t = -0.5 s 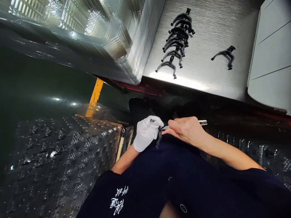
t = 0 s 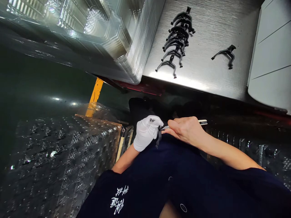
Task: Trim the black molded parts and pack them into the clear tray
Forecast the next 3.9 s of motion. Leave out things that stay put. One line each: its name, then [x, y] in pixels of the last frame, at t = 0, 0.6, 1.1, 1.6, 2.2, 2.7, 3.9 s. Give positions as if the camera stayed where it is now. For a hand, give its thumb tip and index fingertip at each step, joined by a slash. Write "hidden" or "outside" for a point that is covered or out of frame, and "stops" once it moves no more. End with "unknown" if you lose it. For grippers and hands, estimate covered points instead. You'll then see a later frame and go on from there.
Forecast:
black Y-shaped molded part: [159, 131] [167, 120] [214, 64] [212, 61] stops
black Y-shaped molded part: [168, 64] [168, 64] [168, 64] [166, 67] [165, 121] [166, 125] [165, 127]
silver utility knife: [184, 125] [183, 129] [246, 77] [187, 79] [189, 119] [189, 121] [188, 122]
left hand: [160, 118]/[161, 125] [164, 114]/[164, 114] [176, 93]/[170, 75] [159, 94]/[152, 82] [163, 110]/[166, 115] [163, 114]/[166, 119] [165, 115]/[165, 121]
right hand: [163, 129]/[175, 129] [167, 125]/[171, 130] [223, 67]/[225, 72] [172, 71]/[172, 74] [169, 125]/[179, 123] [169, 127]/[179, 126] [167, 129]/[178, 126]

